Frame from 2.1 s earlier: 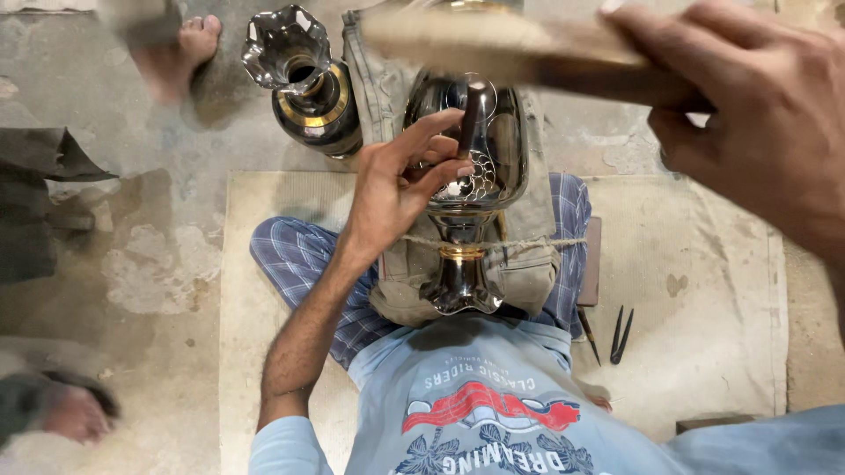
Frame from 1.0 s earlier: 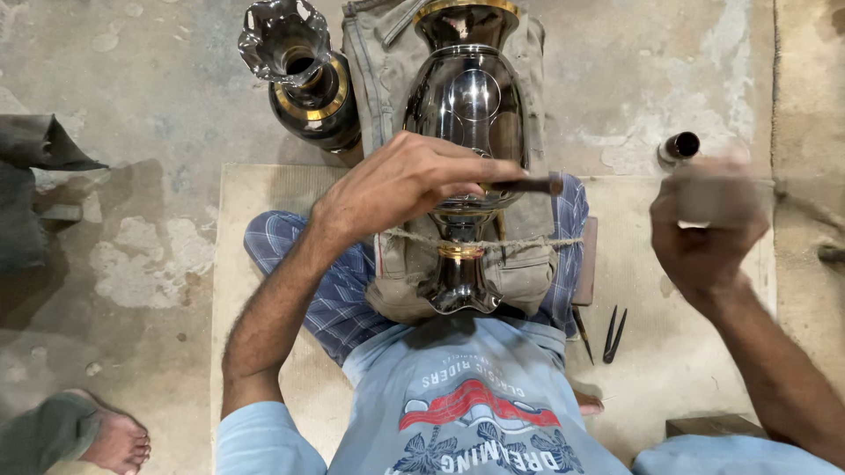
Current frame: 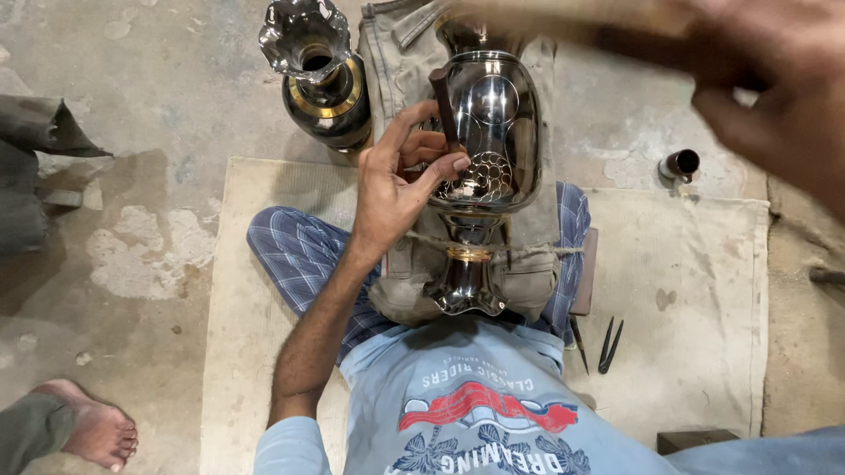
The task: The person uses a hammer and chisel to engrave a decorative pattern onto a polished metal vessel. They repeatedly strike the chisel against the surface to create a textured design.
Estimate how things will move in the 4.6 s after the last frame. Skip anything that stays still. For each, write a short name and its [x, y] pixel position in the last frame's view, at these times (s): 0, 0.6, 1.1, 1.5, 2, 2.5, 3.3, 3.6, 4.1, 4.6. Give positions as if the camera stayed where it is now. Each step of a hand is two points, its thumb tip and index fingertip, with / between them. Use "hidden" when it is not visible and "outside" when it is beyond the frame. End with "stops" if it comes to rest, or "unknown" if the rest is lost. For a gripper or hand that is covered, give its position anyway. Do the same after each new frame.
wooden mallet stick: [634, 33] [644, 4] [568, 13] [574, 57] [607, 159] [689, 234] [617, 163] [649, 49] [593, 40] [652, 48]
dark metal chisel: [446, 116] [438, 122] [426, 129] [434, 131] [528, 166] [525, 195] [442, 129] [439, 128] [455, 124] [477, 130]
left hand: [458, 156]/[438, 105] [457, 156]/[435, 111] [451, 158]/[425, 125] [452, 150]/[429, 116] [484, 185]/[526, 150] [469, 189]/[524, 174] [459, 158]/[439, 111] [458, 160]/[435, 114] [469, 160]/[446, 113] [474, 166]/[469, 116]
right hand: [694, 90]/[686, 52] [640, 38]/[643, 35] [616, 55]/[605, 31] [662, 69]/[607, 10] [640, 177]/[645, 140] [644, 216]/[672, 203] [641, 206]/[644, 148] [687, 105]/[681, 40] [658, 67]/[636, 9] [677, 83]/[671, 17]

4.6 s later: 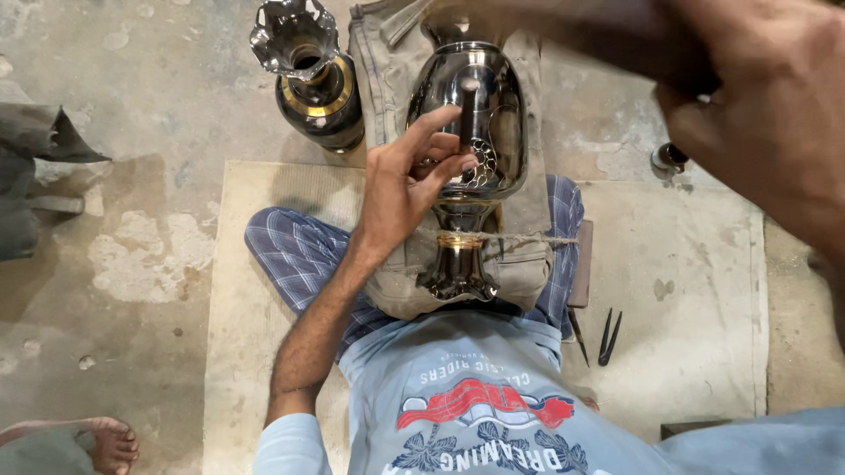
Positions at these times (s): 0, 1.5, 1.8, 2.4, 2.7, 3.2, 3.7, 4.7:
wooden mallet stick: [634, 37] [727, 248] [645, 140] [636, 21] [530, 45] [489, 84] [598, 45] [635, 196]
dark metal chisel: [469, 127] [521, 188] [447, 128] [425, 140] [417, 142] [409, 154] [464, 123] [515, 184]
left hand: [468, 162]/[460, 113] [475, 195]/[520, 170] [451, 155]/[449, 113] [448, 165]/[423, 128] [444, 167]/[415, 134] [439, 170]/[409, 148] [466, 156]/[457, 110] [474, 186]/[521, 164]
right hand: [661, 70]/[651, 5] [663, 186]/[681, 173] [669, 175]/[682, 139] [649, 71]/[633, 30] [594, 49]/[540, 10] [572, 59]/[482, 16] [652, 91]/[642, 11] [636, 194]/[653, 179]

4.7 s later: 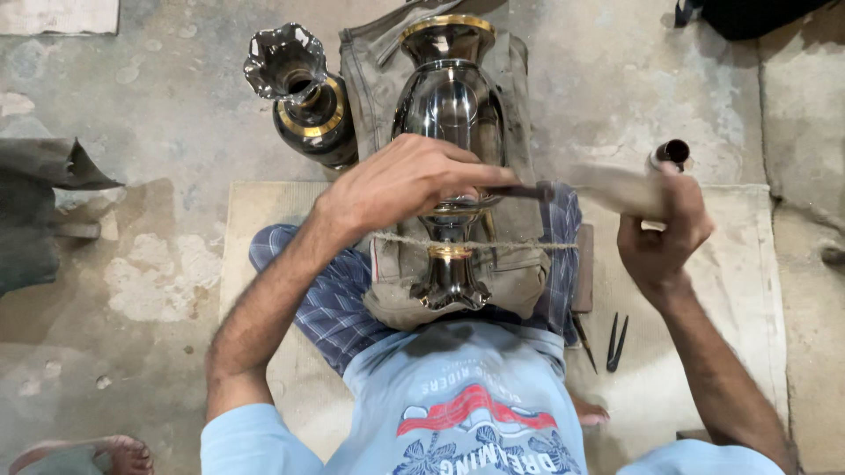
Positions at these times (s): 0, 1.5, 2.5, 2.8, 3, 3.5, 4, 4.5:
wooden mallet stick: [636, 198] [597, 65] [604, 100] [605, 118] [604, 129] [619, 107] [623, 71] [629, 78]
dark metal chisel: [512, 191] [426, 138] [460, 144] [476, 145] [484, 150] [462, 126] [441, 133] [428, 134]
left hand: [471, 195]/[517, 171] [447, 166]/[418, 125] [455, 170]/[449, 124] [459, 176]/[468, 126] [463, 175]/[474, 133] [458, 165]/[454, 109] [455, 165]/[436, 116] [450, 162]/[418, 120]
right hand: [638, 195]/[653, 180] [633, 96]/[602, 34] [630, 116]/[606, 52] [635, 133]/[639, 83] [634, 142]/[640, 95] [638, 133]/[622, 77] [648, 87]/[603, 17] [635, 84]/[582, 43]

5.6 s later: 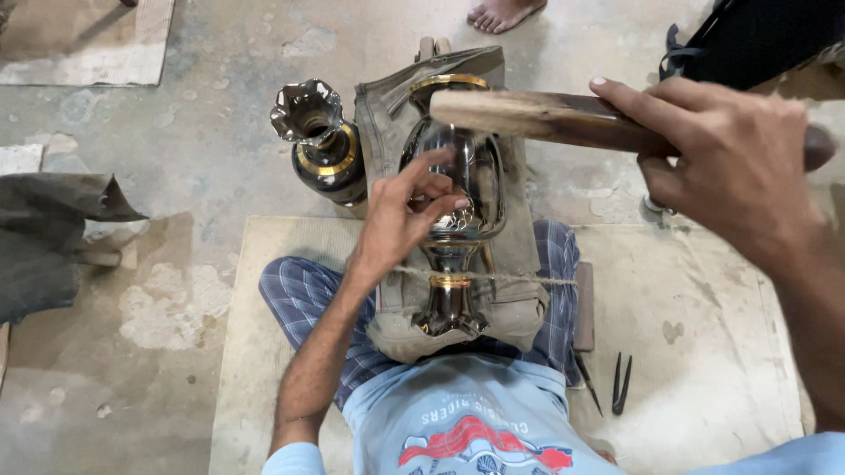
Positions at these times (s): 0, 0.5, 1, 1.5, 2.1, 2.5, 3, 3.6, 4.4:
wooden mallet stick: [621, 127] [616, 176] [611, 180] [609, 115] [603, 122] [608, 164] [587, 189] [604, 215] [638, 163]
dark metal chisel: [461, 169] [493, 183] [449, 175] [450, 173] [468, 176] [442, 169] [475, 171] [497, 203] [483, 178]
left hand: [463, 202]/[453, 155] [469, 215]/[493, 168] [458, 203]/[444, 159] [460, 204]/[444, 161] [461, 207]/[464, 163] [450, 188]/[455, 148] [457, 200]/[478, 158] [466, 218]/[499, 192] [460, 207]/[484, 163]
right hand: [648, 145]/[605, 90] [640, 184]/[643, 140] [628, 197]/[608, 153] [635, 136]/[612, 91] [623, 154]/[603, 97] [632, 189]/[617, 132] [605, 226]/[597, 174] [624, 225]/[647, 195] [643, 196]/[665, 148]

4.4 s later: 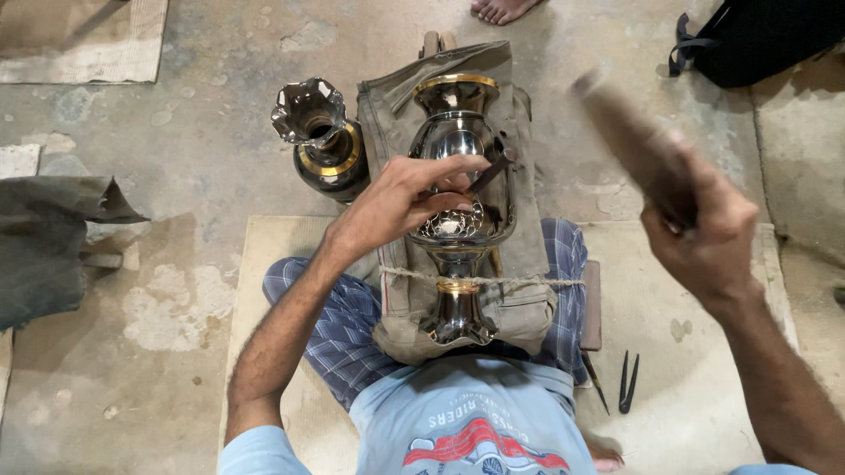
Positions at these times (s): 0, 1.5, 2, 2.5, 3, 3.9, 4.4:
wooden mallet stick: [647, 158] [619, 242] [597, 213] [680, 195] [680, 215] [616, 165] [632, 101]
dark metal chisel: [488, 175] [498, 227] [505, 180] [509, 203] [508, 194] [491, 147] [473, 140]
left hand: [465, 205]/[489, 161] [464, 227]/[510, 213] [472, 209]/[505, 172] [472, 215]/[510, 185] [470, 214]/[503, 182] [473, 188]/[487, 139] [469, 181]/[466, 131]
right hand: [651, 192]/[675, 144] [635, 231]/[649, 218] [616, 243]/[615, 196] [639, 223]/[667, 187] [645, 215]/[650, 187] [630, 203]/[632, 151] [641, 136]/[624, 69]

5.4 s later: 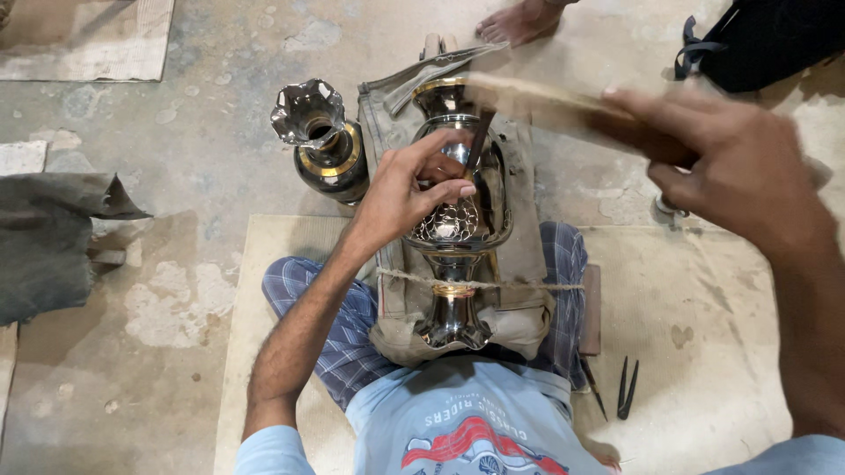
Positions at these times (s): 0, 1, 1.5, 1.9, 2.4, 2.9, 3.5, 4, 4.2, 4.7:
wooden mallet stick: [627, 129] [639, 139] [620, 269] [583, 216] [574, 259] [587, 275] [574, 233] [599, 189] [585, 151] [554, 136]
dark metal chisel: [478, 145] [434, 133] [465, 155] [515, 206] [518, 239] [517, 240] [511, 212] [466, 190] stops
left hand: [469, 187]/[470, 136] [440, 172]/[428, 122] [459, 205]/[463, 143] [484, 222]/[513, 196] [483, 242]/[528, 232] [479, 238]/[521, 227] [475, 230]/[511, 198] [461, 218]/[457, 172] stops
right hand: [649, 158]/[630, 84] [626, 199]/[635, 153] [518, 285]/[532, 279] [534, 285]/[560, 257] [524, 298]/[538, 298] [536, 301]/[555, 294] [568, 279]/[591, 260] [598, 233]/[634, 183] [614, 217]/[632, 156] [609, 203]/[604, 143]

